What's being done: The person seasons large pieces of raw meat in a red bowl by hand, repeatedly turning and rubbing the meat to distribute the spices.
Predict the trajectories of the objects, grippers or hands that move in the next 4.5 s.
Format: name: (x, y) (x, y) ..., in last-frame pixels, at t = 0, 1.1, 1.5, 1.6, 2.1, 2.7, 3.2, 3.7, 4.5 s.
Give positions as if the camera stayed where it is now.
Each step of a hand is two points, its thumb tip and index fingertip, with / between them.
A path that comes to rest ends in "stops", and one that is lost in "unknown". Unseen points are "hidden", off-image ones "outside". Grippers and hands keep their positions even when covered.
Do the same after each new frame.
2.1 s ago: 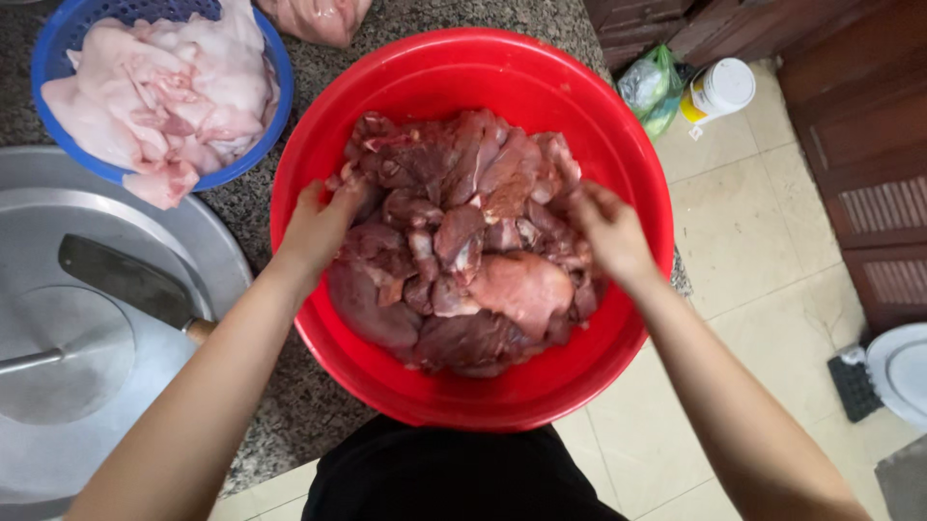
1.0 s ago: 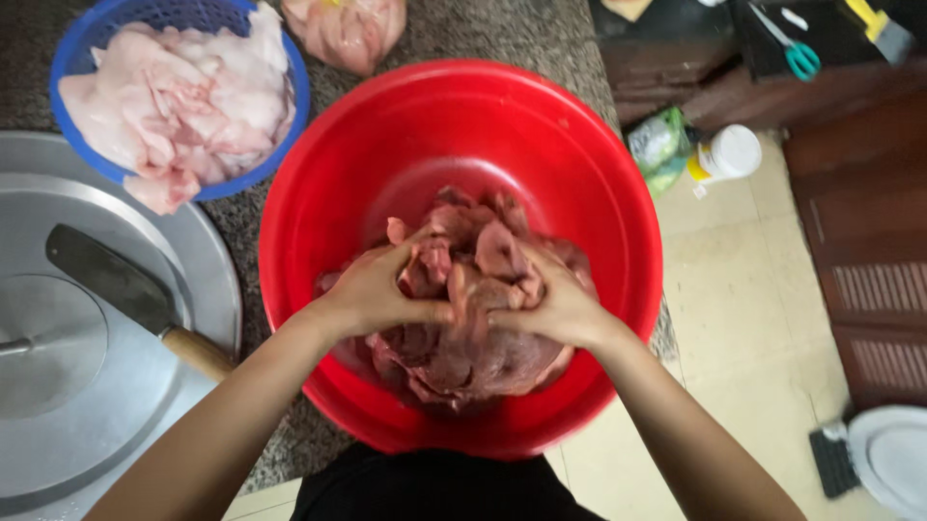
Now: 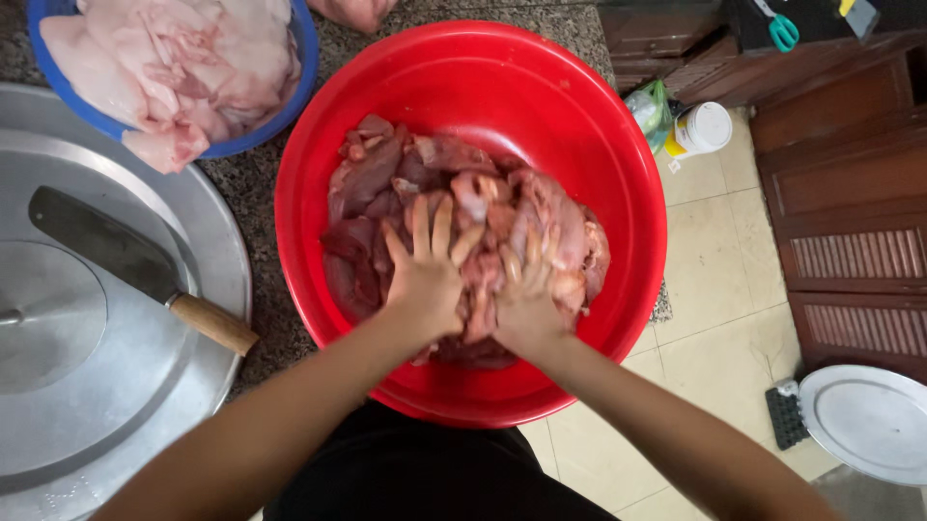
pile of raw meat pieces: (463, 239) (450, 237) (450, 238) (447, 238) (462, 205) (464, 159) (466, 197) (462, 202) (482, 195)
left hand: (474, 304)/(476, 221) (378, 241)/(358, 238) (405, 220)/(395, 246) (392, 216)/(389, 246) (403, 199)/(434, 243) (428, 195)/(430, 214) (374, 215)/(354, 191) (415, 129)/(409, 160) (429, 159)/(465, 199)
right hand: (491, 300)/(505, 278) (577, 264)/(588, 269) (544, 238)/(504, 261) (536, 236)/(485, 262) (525, 228)/(482, 224) (601, 179)/(548, 159) (570, 243)/(587, 245) (574, 172)/(540, 192) (577, 181)/(530, 184)

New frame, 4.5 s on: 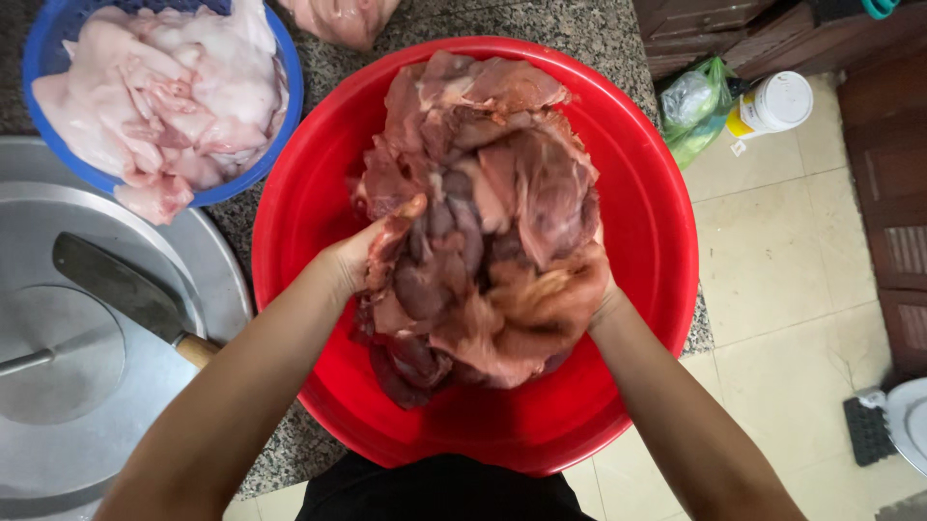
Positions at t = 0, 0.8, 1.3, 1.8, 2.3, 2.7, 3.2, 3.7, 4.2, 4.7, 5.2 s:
pile of raw meat pieces: (478, 224) (452, 255) (464, 240) (466, 247) (445, 265) (452, 267) (460, 227) (467, 250) (473, 239) (467, 257) (461, 285)
left hand: (419, 191)/(464, 226) (366, 310)/(337, 272) (399, 87)/(412, 114) (454, 169)/(456, 154) (410, 372)/(438, 309) (442, 376)/(462, 330) (448, 272)/(456, 219) (350, 220)/(304, 199) (401, 108)/(396, 124) (436, 255)/(441, 198) (423, 399)/(476, 320)
right hand: (580, 206)/(529, 210) (539, 309)/(532, 260) (597, 108)/(525, 145) (540, 129)/(512, 141) (483, 363)/(454, 303) (497, 383)/(474, 313) (491, 251)/(472, 203) (650, 200)/(624, 210) (513, 116)/(479, 130) (535, 251)/(517, 207) (520, 388)/(500, 337)

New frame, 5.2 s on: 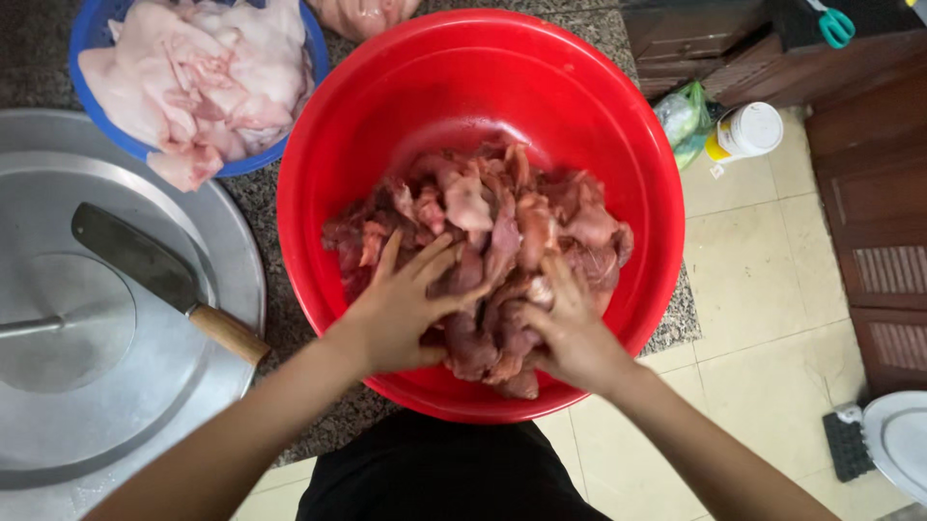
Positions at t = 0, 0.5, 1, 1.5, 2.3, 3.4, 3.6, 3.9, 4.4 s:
pile of raw meat pieces: (478, 260) (476, 241) (494, 250) (505, 279) (504, 270) (521, 243) (519, 243) (510, 256) (474, 265)
pale pink slab of meat: hidden hidden hidden hidden (623, 267) (499, 234) (516, 231) (538, 218) (602, 220)
left hand: (440, 362)/(492, 290) (431, 203)/(481, 177) (423, 232)/(427, 164) (448, 302)/(427, 254) (488, 167)/(459, 160) (444, 292)/(438, 245) (443, 287)/(447, 213) (437, 288)/(440, 228) (408, 271)/(421, 247)
right hand: (528, 361)/(512, 310) (487, 259)/(484, 209) (602, 279)/(638, 248) (608, 256)/(618, 233) (606, 259)/(580, 282) (480, 249)/(516, 201) (486, 268)/(541, 230) (563, 252)/(579, 227) (649, 196)/(644, 175)

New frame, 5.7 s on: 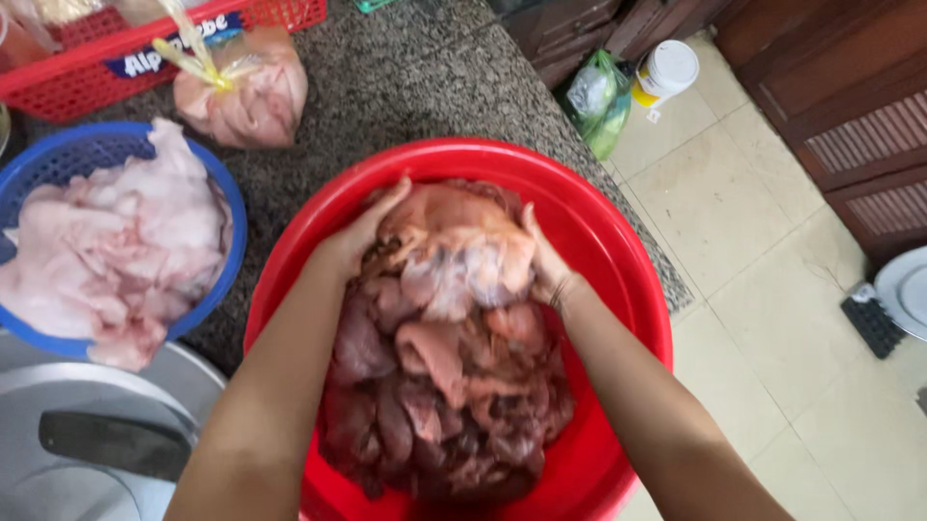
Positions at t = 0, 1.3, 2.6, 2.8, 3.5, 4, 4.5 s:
pile of raw meat pieces: (446, 340) (442, 384) (456, 355) (465, 357) (458, 367) (456, 378) (445, 385)
left hand: (410, 184)/(424, 205) outside/(451, 476) (342, 294)/(346, 303) (363, 257)/(392, 276) (389, 272)/(408, 276) (492, 385)/(494, 351) (400, 391)/(387, 368)
right hand: (533, 206)/(476, 233) outside/(449, 483) (593, 275)/(559, 285) (553, 244)/(523, 267) (462, 417)/(464, 363) (479, 476)/(478, 427) (533, 451)/(501, 348)

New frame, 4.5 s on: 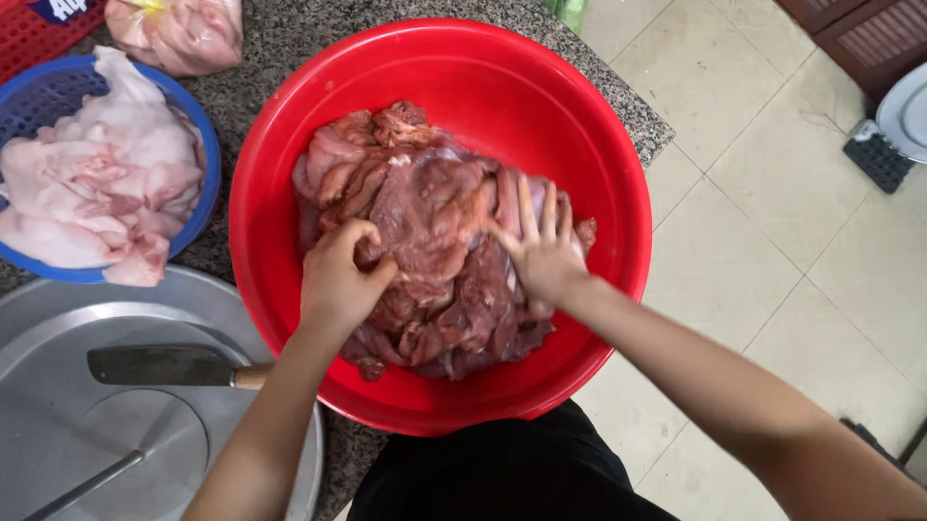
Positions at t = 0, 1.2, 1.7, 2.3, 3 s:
pile of raw meat pieces: (432, 243) (417, 242) (347, 306) (347, 306) (377, 282)
dark red slab of meat: hidden (526, 253) (499, 235) (527, 172) (514, 207)
left hand: (391, 257)/(374, 235) (416, 285)/(394, 245) (467, 260)/(440, 184) (482, 171)/(473, 143) (374, 252)/(383, 214)
right hand: (529, 302)/(485, 211) (518, 247)/(517, 230) (495, 216)/(487, 214) (567, 108)/(560, 97) (414, 247)/(400, 193)

